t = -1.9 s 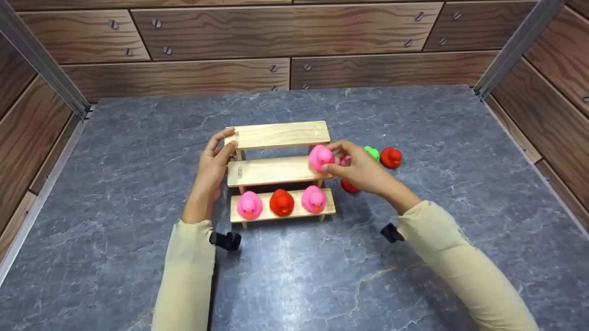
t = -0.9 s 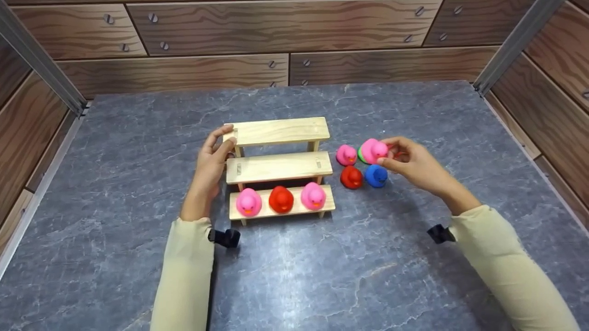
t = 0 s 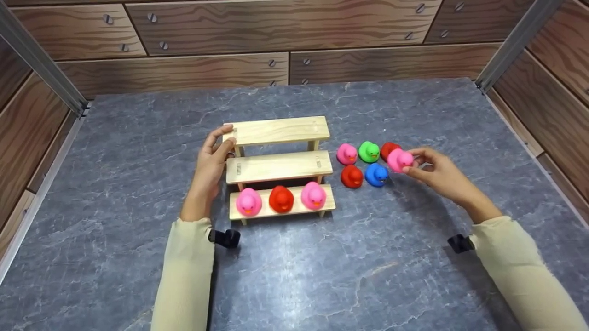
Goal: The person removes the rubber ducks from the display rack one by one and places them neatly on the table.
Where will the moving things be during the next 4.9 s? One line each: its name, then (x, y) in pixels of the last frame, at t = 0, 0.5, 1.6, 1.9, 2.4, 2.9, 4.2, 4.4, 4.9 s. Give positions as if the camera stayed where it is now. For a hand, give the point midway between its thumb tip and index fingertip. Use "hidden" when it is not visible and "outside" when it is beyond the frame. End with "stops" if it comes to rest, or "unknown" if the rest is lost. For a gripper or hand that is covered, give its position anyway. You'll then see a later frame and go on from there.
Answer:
pink rubber duck: (399, 160) (402, 169) (399, 173) stops
right hand: (408, 168) (410, 175) (410, 178) (416, 169) (400, 176) (369, 188) (324, 202) stops

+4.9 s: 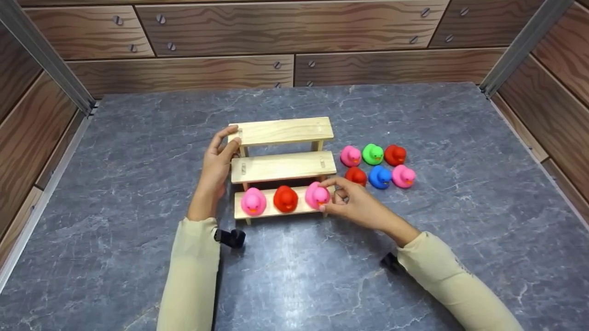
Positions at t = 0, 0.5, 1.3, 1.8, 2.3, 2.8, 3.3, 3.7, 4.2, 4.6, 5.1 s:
pink rubber duck: (318, 196) (322, 196) (356, 192) (363, 198) stops
right hand: (327, 202) (331, 204) (365, 200) (370, 206) (369, 207) (370, 208) (370, 208) (370, 205) (359, 203) (343, 201) (322, 205)

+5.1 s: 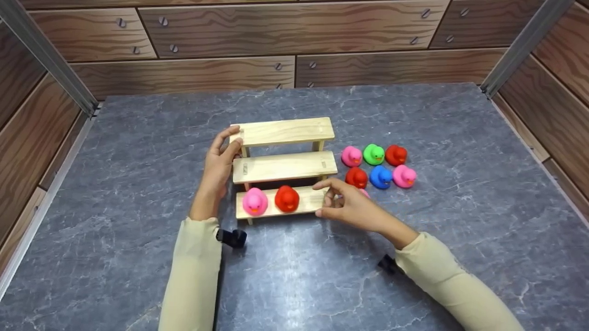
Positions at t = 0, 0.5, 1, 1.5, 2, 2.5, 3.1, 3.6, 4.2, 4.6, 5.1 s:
red rubber duck: (287, 199) (287, 199) (286, 199) (288, 199) (306, 194) (340, 187) (372, 182) (387, 191) (388, 198) stops
right hand: (323, 205) (304, 205) (296, 205) (297, 205) (315, 203) (351, 196) (380, 191) (395, 197) (396, 204) stops

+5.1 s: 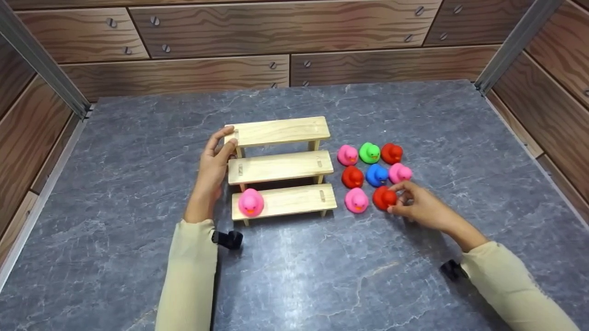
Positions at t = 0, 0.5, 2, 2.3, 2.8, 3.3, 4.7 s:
pink rubber duck: (251, 203) (251, 203) (251, 203) (251, 203) (251, 203) (251, 202) (284, 196)
right hand: (394, 203) (393, 201) (303, 204) (288, 206) (272, 206) (261, 208) (294, 203)

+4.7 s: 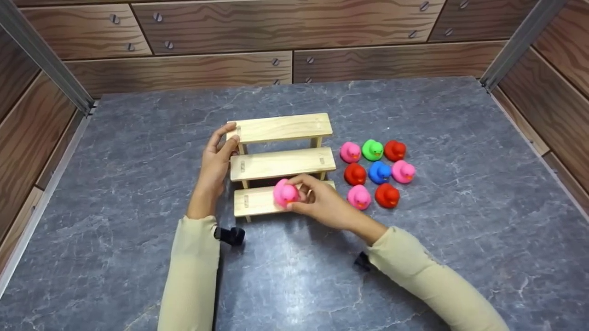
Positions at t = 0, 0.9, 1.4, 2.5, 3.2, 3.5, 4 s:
pink rubber duck: (286, 193) (345, 178) (380, 169) (413, 187) (414, 193) stops
right hand: (296, 200) (355, 186) (387, 177) (422, 193) (422, 199) stops

